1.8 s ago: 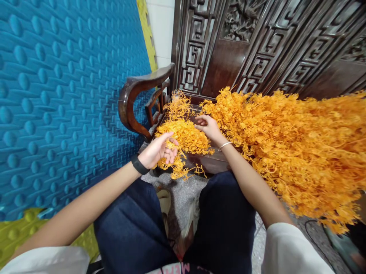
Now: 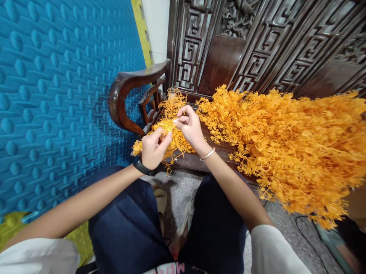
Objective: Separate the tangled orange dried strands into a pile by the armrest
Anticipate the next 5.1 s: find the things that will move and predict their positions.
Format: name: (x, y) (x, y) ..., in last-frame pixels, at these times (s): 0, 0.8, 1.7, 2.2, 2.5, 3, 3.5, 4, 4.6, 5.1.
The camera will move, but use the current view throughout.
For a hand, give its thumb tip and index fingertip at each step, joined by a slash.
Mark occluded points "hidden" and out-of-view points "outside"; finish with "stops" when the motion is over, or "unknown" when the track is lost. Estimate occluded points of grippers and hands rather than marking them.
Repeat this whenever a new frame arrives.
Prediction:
tangled clump of orange dried strands: (160, 143) (164, 152) (142, 177) (163, 137) (175, 132) (174, 128) (186, 135) (164, 164) (166, 168) (173, 158)
left hand: (171, 134)/(165, 143) (177, 138)/(171, 148) (140, 139)/(135, 167) (158, 68)/(175, 80) (176, 123)/(163, 91) (151, 102)/(147, 105) (159, 123)/(150, 89) (183, 145)/(183, 144) (178, 151)/(176, 153) (180, 139)/(180, 145)
right hand: (174, 122)/(179, 117) (197, 112)/(199, 111) (182, 125)/(181, 130) (182, 143)/(169, 132) (186, 122)/(179, 119) (193, 133)/(190, 129) (212, 115)/(211, 122) (181, 137)/(181, 142) (174, 149)/(179, 150) (180, 131)/(184, 133)

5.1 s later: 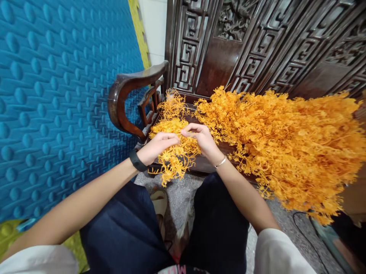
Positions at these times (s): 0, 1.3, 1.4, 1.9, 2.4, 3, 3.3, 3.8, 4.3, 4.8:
tangled clump of orange dried strands: (174, 160) (186, 178) (182, 184) (181, 200) (181, 202) (171, 190) (162, 165) (164, 138) (167, 141) (174, 169)
left hand: (181, 141)/(181, 147) (192, 161)/(191, 167) (194, 163)/(192, 169) (199, 181)/(193, 187) (200, 183)/(194, 189) (193, 169)/(191, 175) (172, 141)/(170, 146) (171, 129)/(170, 130) (168, 131)/(160, 110) (186, 147)/(179, 149)
right hand: (181, 133)/(185, 135) (206, 107)/(207, 112) (203, 112)/(204, 116) (189, 130)/(189, 131) (178, 137)/(178, 139) (184, 129)/(184, 129) (188, 120)/(184, 126) (188, 134)/(189, 139) (182, 134)/(188, 131) (180, 140)/(181, 139)

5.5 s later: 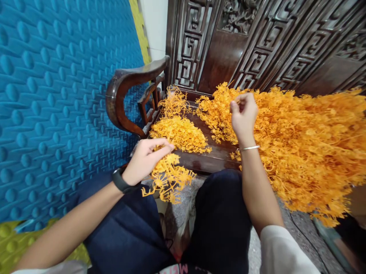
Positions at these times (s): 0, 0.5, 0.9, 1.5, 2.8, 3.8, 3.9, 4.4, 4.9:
tangled clump of orange dried strands: (170, 177) (175, 146) (166, 138) (167, 134) (180, 173) (184, 196) (186, 186) (183, 158) (177, 151)
left hand: (176, 144)/(174, 154) (170, 135)/(170, 135) (162, 128)/(163, 123) (164, 129)/(161, 122) (181, 143)/(182, 153) (195, 177)/(187, 177) (193, 173)/(186, 168) (179, 156)/(173, 144) (172, 148)/(177, 142)
right hand: (225, 105)/(224, 104) (192, 132)/(192, 130) (188, 143)/(183, 144) (182, 142)/(179, 143) (179, 133)/(185, 134) (180, 147)/(179, 144) (180, 147)/(179, 143) (190, 128)/(182, 141) (181, 146)/(182, 143)

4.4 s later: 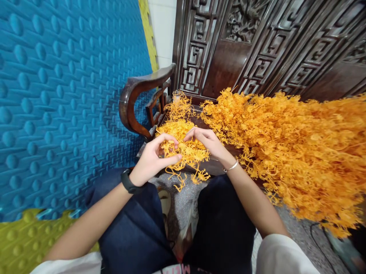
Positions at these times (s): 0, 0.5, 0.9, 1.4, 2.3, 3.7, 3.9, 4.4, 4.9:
tangled clump of orange dried strands: (186, 158) (180, 151) (181, 159) (183, 161) (166, 145) (174, 157) (173, 165) (177, 165) (178, 175)
left hand: (182, 156)/(177, 145) (176, 149)/(181, 143) (186, 153)/(181, 157) (185, 142)/(171, 150) (165, 136)/(160, 137) (182, 143)/(177, 144) (182, 144)/(179, 150) (184, 146)/(182, 151) (184, 151)/(181, 160)
right hand: (192, 130)/(185, 142) (184, 147)/(185, 144) (182, 146)/(184, 146) (187, 129)/(190, 133) (192, 149)/(188, 150) (177, 143)/(182, 140) (178, 149)/(180, 145) (181, 139)/(186, 140) (205, 115)/(204, 119)

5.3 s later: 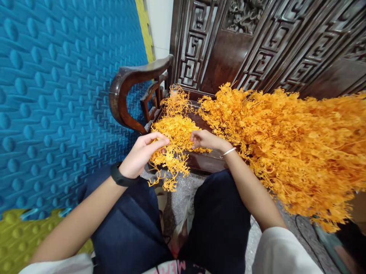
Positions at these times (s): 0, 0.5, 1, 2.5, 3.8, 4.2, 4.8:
tangled clump of orange dried strands: (170, 163) (162, 152) (161, 146) (227, 214) (205, 88) (225, 154) (178, 185)
left hand: (171, 140)/(169, 145) (162, 139)/(158, 137) (155, 130)/(153, 131) (250, 204)/(230, 182) unknown
right hand: (192, 148)/(191, 144) (193, 152)/(189, 147) (181, 135)/(178, 135) (201, 152)/(196, 148) (263, 82)/(259, 75) (240, 130)/(244, 120) (217, 127)/(223, 128)

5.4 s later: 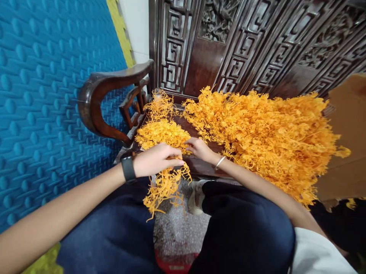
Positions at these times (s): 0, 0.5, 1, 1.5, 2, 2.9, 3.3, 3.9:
tangled clump of orange dried strands: (167, 186) (171, 170) (172, 176) (167, 175) (164, 164) (166, 161) (174, 176) (172, 162)
left hand: (185, 161)/(177, 168) (182, 148)/(178, 150) (187, 154)/(184, 155) (178, 147)/(170, 154) (170, 145)/(169, 147) (169, 142)/(177, 144) (195, 161)/(179, 162) (185, 149)/(168, 158)
right hand: (186, 149)/(184, 147) (190, 148)/(186, 148) (189, 153)/(192, 152) (198, 147)/(201, 147) (190, 159)/(191, 160) (183, 160)/(181, 158) (191, 149)/(192, 147) (196, 148)/(198, 146)

